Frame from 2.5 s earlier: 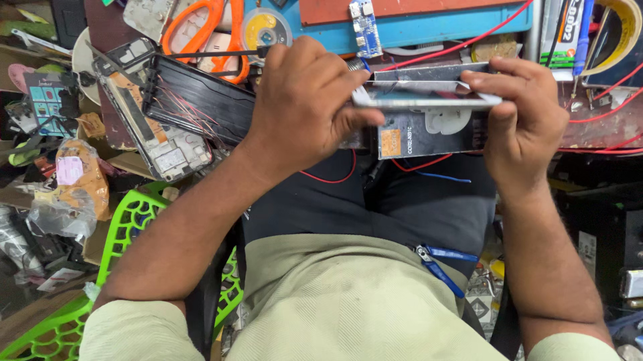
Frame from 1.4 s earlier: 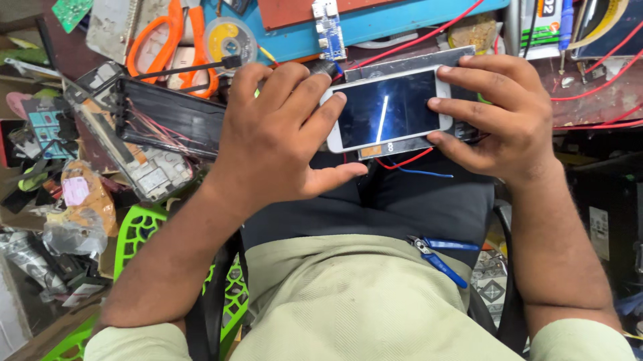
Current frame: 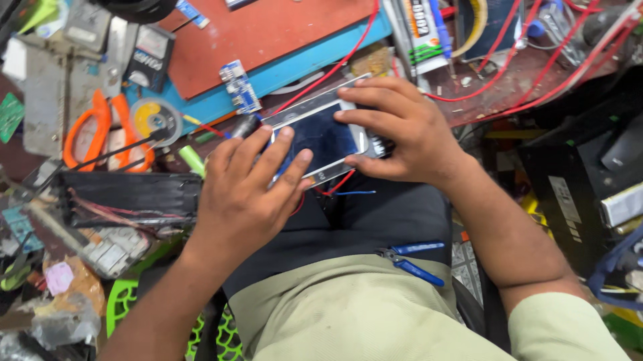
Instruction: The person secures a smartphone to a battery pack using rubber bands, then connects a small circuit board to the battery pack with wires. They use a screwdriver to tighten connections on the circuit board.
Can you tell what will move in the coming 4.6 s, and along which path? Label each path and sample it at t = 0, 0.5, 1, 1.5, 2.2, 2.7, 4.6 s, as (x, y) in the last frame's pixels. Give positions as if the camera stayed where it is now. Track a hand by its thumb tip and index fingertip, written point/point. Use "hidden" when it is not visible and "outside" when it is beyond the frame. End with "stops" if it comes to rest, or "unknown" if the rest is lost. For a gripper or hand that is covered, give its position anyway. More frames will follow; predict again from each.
left hand: (307, 184)/(306, 154) (297, 184)/(299, 155) (281, 183)/(283, 159) (253, 175)/(253, 149) (305, 173)/(302, 143) (302, 174)/(304, 140) (314, 180)/(315, 146)
right hand: (347, 159)/(340, 115) (339, 163)/(332, 119) (333, 161)/(326, 119) (319, 154)/(313, 112) (345, 149)/(338, 110) (345, 148)/(339, 109) outside

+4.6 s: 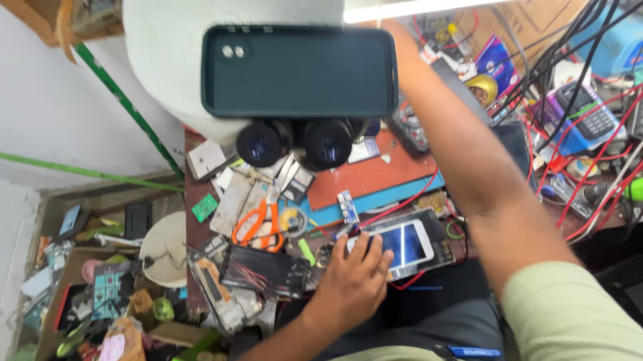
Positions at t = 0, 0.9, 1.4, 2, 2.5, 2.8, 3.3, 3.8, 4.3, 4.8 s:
yellow rubber band: hidden hidden hidden hidden hidden (436, 197) (419, 259) (442, 248) (467, 235) (439, 265)
yellow rubber band: hidden hidden hidden hidden hidden (435, 197) (413, 259) (414, 258) (357, 165) (375, 216)
left hand: (386, 279)/(389, 251) (400, 277)/(397, 261) (409, 259)/(407, 245) (396, 280)/(395, 259) (388, 276)/(389, 253) (399, 268)/(393, 249) (408, 254)/(410, 250) (405, 253)/(406, 256) (355, 171)/(351, 163) (433, 265)/(437, 253)
right hand: (319, 26)/(320, 14) (318, 5)/outside outside (330, 0)/outside (397, 65)/(399, 57) (441, 196)/(438, 183) (429, 259)/(418, 256) (462, 238)/(450, 246) (477, 227)/(465, 233) (458, 257)/(439, 256)

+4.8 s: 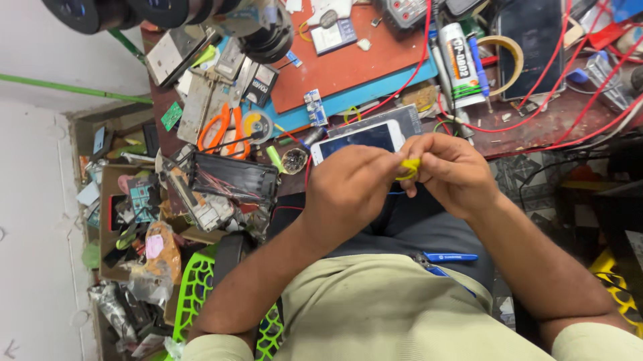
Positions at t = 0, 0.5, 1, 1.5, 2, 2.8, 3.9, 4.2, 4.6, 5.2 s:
white smartphone: (358, 144) (358, 144) (358, 144) (358, 144) (358, 144) (363, 153) (358, 154) (364, 159) (361, 164) (357, 171)
flat gray battery pack: (377, 135) (377, 135) (377, 135) (377, 135) (377, 135) (384, 152) (377, 155) (382, 155) stops
yellow rubber band: (408, 168) (367, 252) (403, 289) (472, 186) (438, 173) (418, 148) (394, 147) (398, 147) (393, 145) (374, 152)
left hand: (396, 168)/(399, 154) (362, 239)/(354, 231) (386, 273)/(373, 276) (372, 194)/(365, 124) (384, 197)/(369, 114) (372, 180)/(374, 119) (395, 188)/(401, 140) (398, 189)/(400, 147) (377, 185)/(383, 159) (381, 181)/(364, 161)
right hand: (436, 160)/(416, 160) (390, 270)/(390, 257) (439, 311)/(437, 310) (445, 200)/(460, 169) (403, 214)/(437, 144) (405, 200)/(412, 127) (387, 197)/(387, 122) (394, 204)/(395, 122) (409, 205)/(411, 110) (401, 201)/(410, 151)

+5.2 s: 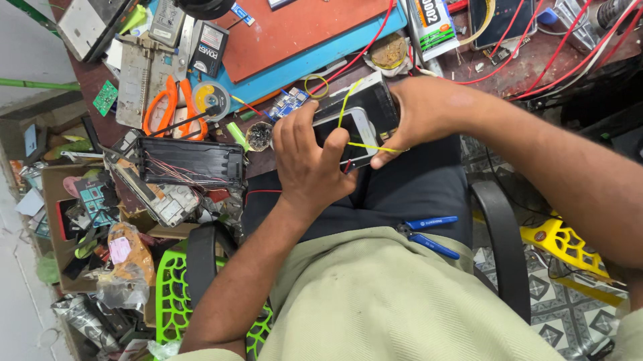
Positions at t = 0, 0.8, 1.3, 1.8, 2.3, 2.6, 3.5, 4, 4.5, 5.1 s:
white smartphone: (332, 138) (329, 125) (343, 130) (337, 118) (337, 121) (340, 123) (341, 124) (340, 124) (343, 124) (336, 125)
small blue circuit board: (288, 103) (288, 103) (288, 103) (288, 103) (288, 103) (288, 103) (288, 103) (288, 103) (290, 87) hidden
yellow rubber band: (347, 118) (348, 115) (378, 115) (376, 106) (379, 110) (381, 111) (377, 104) stops
left hand: (357, 149)/(338, 128) (360, 146)/(347, 110) (357, 149)/(352, 90) (366, 156)/(348, 78) (333, 165)/(291, 111) (336, 166)/(294, 116) (329, 160)/(284, 119) (333, 157)/(293, 117) (336, 156)/(302, 120) (321, 157)/(279, 120)
right hand: (379, 168)/(383, 114) (417, 131)/(412, 82) (390, 89)/(383, 60) (372, 83)/(362, 69) (372, 87)/(364, 77) (373, 89)/(365, 80) (376, 89)/(373, 74) (337, 74)/(313, 66) (325, 85)/(312, 77) (305, 98)/(290, 85)

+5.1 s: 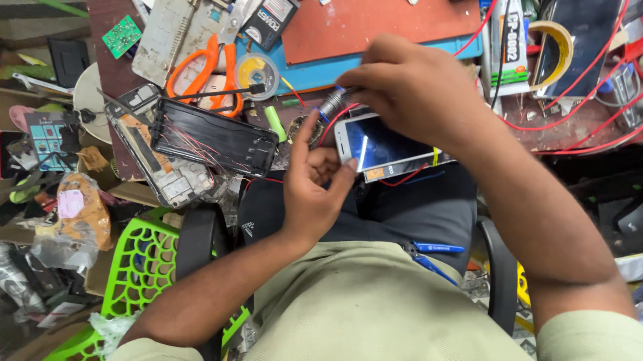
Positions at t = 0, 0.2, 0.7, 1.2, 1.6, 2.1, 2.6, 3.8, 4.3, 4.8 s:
white smartphone: (387, 139) (378, 152) (394, 124) (393, 143) (390, 133) (389, 138) stops
small blue circuit board: hidden hidden hidden hidden (390, 206) (455, 153) (427, 183) (416, 178) stops
yellow rubber band: (382, 90) (382, 90) (382, 90) (382, 90) (382, 90) (382, 90) (382, 90) (385, 90) (381, 87) (422, 181)
green rubber band: (471, 125) (471, 125) (471, 125) (471, 125) (471, 125) (471, 125) (471, 125) (498, 103) (492, 132) (419, 180)
left hand: (353, 165)/(315, 113) (343, 176)/(305, 119) (297, 152)/(292, 135) (354, 163)/(343, 124) (344, 141)/(330, 105) (346, 152)/(336, 120) (373, 200)/(338, 114) (365, 91)/(364, 89) (361, 86)/(365, 84) (410, 206)/(411, 194)
right hand: (358, 100)/(347, 82) (327, 119)/(314, 108) (347, 169)/(299, 160) (369, 235)/(365, 228) (395, 239)/(391, 236) (471, 156)/(476, 147) (422, 195)/(438, 186) (498, 114)/(496, 119) (506, 134)/(489, 134) (417, 203)/(412, 189)

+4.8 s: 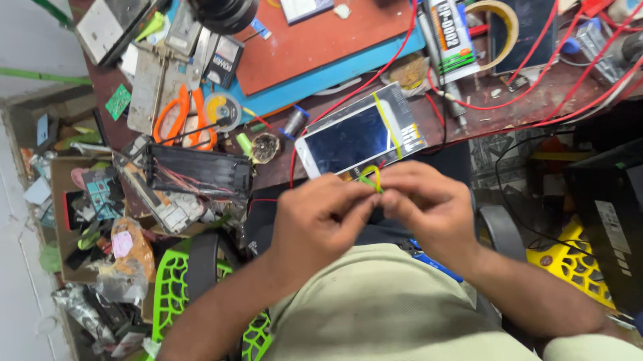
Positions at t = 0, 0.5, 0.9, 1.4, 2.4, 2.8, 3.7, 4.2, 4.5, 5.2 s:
white smartphone: (347, 140) (347, 140) (347, 140) (347, 140) (374, 145) (387, 143) (385, 143) (373, 162) (384, 156) (381, 154)
flat gray battery pack: (366, 134) (366, 134) (366, 134) (366, 134) (388, 136) (398, 131) (394, 128) (377, 144) (384, 138) (381, 137)
yellow rubber band: (375, 178) (367, 268) (367, 296) (337, 222) (386, 202) (397, 202) (366, 227) (382, 233) (393, 230) (372, 239)
green rubber band: (369, 178) (371, 257) (364, 295) (336, 221) (385, 201) (397, 202) (362, 232) (382, 237) (393, 234) (373, 239)
left hand: (372, 204)/(370, 192) (366, 280)/(350, 246) (321, 279)/(328, 295) (336, 243)/(307, 235) (371, 224)/(359, 206) (386, 234)/(374, 211) (346, 194)/(321, 154) (364, 214)/(330, 173) (372, 218)/(331, 178) (336, 274)/(311, 242)
right hand: (388, 199)/(382, 187) (388, 267)/(384, 259) (430, 298)/(422, 299) (345, 234)/(367, 238) (386, 206)/(405, 214) (405, 214)/(423, 211) (422, 184)/(396, 189) (404, 174)/(399, 197) (434, 164)/(404, 183) (426, 275)/(444, 246)

